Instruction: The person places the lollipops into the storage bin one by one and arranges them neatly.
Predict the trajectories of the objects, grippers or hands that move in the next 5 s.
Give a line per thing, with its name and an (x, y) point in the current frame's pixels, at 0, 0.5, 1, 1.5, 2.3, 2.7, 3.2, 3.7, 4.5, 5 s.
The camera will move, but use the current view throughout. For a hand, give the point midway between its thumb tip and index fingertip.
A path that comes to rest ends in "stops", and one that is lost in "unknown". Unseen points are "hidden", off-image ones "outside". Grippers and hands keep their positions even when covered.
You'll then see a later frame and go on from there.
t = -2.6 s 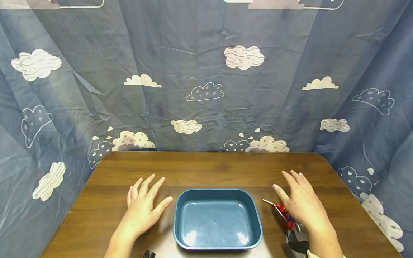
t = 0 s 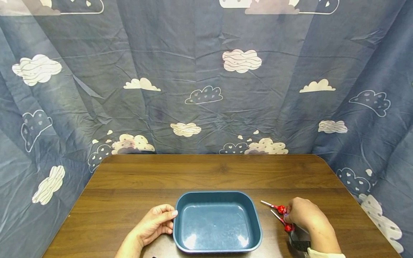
purple lollipop: (286, 219) (289, 216) (291, 214) (287, 208) (264, 194) (244, 196) (221, 200) (204, 204) (189, 221) (186, 221)
right hand: (292, 217) (293, 213) (291, 207) (287, 200) (267, 184) (248, 185) (225, 191) (209, 197) (194, 209) (193, 211)

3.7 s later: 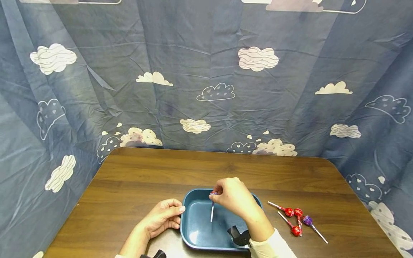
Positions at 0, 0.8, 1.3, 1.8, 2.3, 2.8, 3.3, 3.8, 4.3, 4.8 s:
purple lollipop: (213, 203) (197, 218) (193, 219) stops
right hand: (218, 196) (202, 206) (201, 208) (199, 208) (199, 209) (200, 210) (199, 210) (199, 211) (199, 210) (202, 204)

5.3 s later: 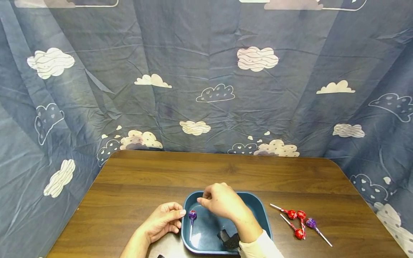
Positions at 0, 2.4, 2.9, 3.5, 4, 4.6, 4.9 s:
purple lollipop: (316, 229) hidden (309, 213) (307, 207) (300, 212) (289, 218) (289, 212)

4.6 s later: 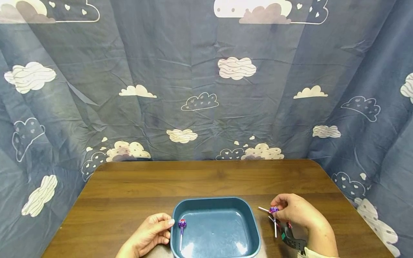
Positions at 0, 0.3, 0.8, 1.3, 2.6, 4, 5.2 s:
purple lollipop: (275, 218) (275, 212) (261, 205) (241, 206) (195, 219) (190, 228) (190, 228)
right hand: (279, 212) (277, 205) (264, 200) (246, 200) (202, 211) (198, 221) (199, 221)

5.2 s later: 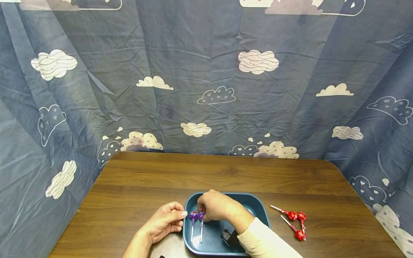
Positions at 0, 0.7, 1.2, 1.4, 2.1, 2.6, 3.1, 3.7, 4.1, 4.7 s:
right hand: (211, 216) (210, 217) (210, 216) (210, 217) (213, 210) (250, 197) (299, 198) (306, 209) (306, 213) (305, 216)

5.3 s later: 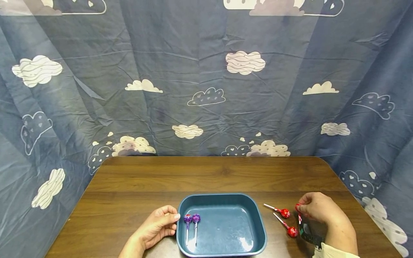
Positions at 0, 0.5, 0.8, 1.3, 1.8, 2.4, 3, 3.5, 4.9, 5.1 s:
red lollipop: (299, 216) (298, 212) (297, 211) (293, 208) (281, 201) (265, 201) (244, 203) (229, 210) (205, 225) (205, 225)
right hand: (302, 207) (300, 202) (299, 202) (296, 200) (284, 193) (268, 192) (247, 195) (232, 201) (211, 218) (210, 218)

